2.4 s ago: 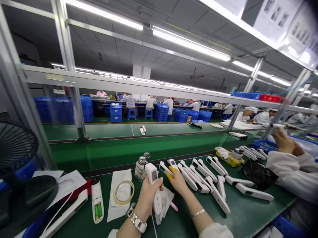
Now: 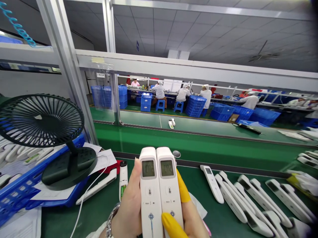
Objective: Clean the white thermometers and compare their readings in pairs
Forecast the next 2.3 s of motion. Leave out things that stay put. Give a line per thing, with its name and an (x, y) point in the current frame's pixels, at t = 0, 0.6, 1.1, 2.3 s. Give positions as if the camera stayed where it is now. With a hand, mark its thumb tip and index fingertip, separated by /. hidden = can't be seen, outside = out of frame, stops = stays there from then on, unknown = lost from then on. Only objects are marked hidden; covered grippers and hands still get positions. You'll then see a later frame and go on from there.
white infrared thermometer: (150, 193) (152, 195) (163, 198) (154, 194)
white infrared thermometer: (169, 192) (170, 194) (181, 186) (174, 191)
left hand: (140, 159)/(181, 173) (142, 160)/(176, 168) (153, 173)/(160, 161) (150, 160)/(175, 165)
right hand: (163, 226)/(169, 172) (167, 221)/(167, 176) (176, 188)/(170, 181) (162, 209)/(160, 183)

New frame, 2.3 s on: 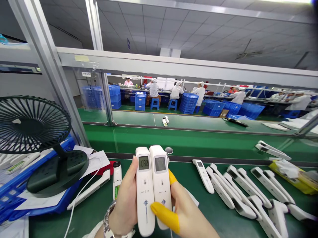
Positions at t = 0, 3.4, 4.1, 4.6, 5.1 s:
white infrared thermometer: (145, 190) (146, 174) (146, 174) (147, 175) (147, 181)
white infrared thermometer: (161, 185) (161, 173) (161, 174) (161, 177) (161, 181)
left hand: (139, 157)/(164, 161) (153, 160)/(143, 149) (153, 160)/(145, 150) (151, 159)/(142, 150) (151, 162)/(149, 148)
right hand: (150, 204)/(150, 179) (160, 179)/(158, 159) (168, 173)/(158, 157) unknown

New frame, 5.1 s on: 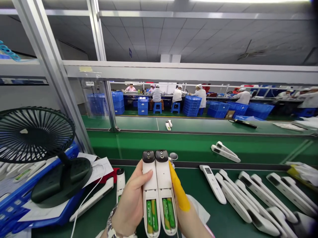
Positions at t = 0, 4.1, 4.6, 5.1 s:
white infrared thermometer: (151, 192) outside outside outside
white infrared thermometer: (165, 191) hidden outside outside
left hand: (154, 170)/(152, 155) outside/(205, 229) outside (198, 224)/(196, 197)
right hand: (168, 189)/(163, 170) outside outside outside

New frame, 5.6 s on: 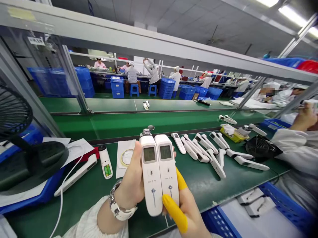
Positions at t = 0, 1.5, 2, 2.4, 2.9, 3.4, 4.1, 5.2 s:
white infrared thermometer: (151, 175) hidden (158, 172) (156, 165) (160, 168) (164, 169) (107, 144) (139, 159)
white infrared thermometer: (168, 172) (177, 170) (174, 170) (172, 167) (172, 167) (175, 165) (119, 141) (146, 176)
white wiping cloth: hidden hidden hidden hidden hidden hidden (161, 161) (161, 150)
right hand: (164, 196)/(160, 184) (167, 198)/(174, 171) (165, 193)/(173, 164) (164, 197)/(178, 169) (170, 190)/(178, 164) (175, 192)/(180, 167) (163, 155)/(162, 154) (171, 143)/(158, 132)

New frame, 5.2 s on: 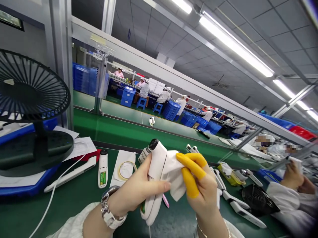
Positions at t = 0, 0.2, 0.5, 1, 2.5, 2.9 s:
white infrared thermometer: (154, 177) (156, 183) (158, 196) (170, 198) (166, 202) (165, 202)
white infrared thermometer: (158, 197) (160, 210) (162, 222) (184, 201) (180, 207) (179, 205)
white wiping cloth: (174, 174) (167, 171) (173, 181) (205, 178) (192, 179) (196, 163)
left hand: (172, 184)/(165, 153) (176, 192)/(167, 155) (180, 206)/(176, 166) (185, 230)/(178, 174) (186, 222)/(179, 174) (185, 218)/(179, 175)
right hand: (185, 170)/(179, 157) (172, 172)/(167, 163) (177, 167)/(174, 162) (210, 164)/(214, 159) (196, 181)/(194, 176) (207, 163)/(213, 157)

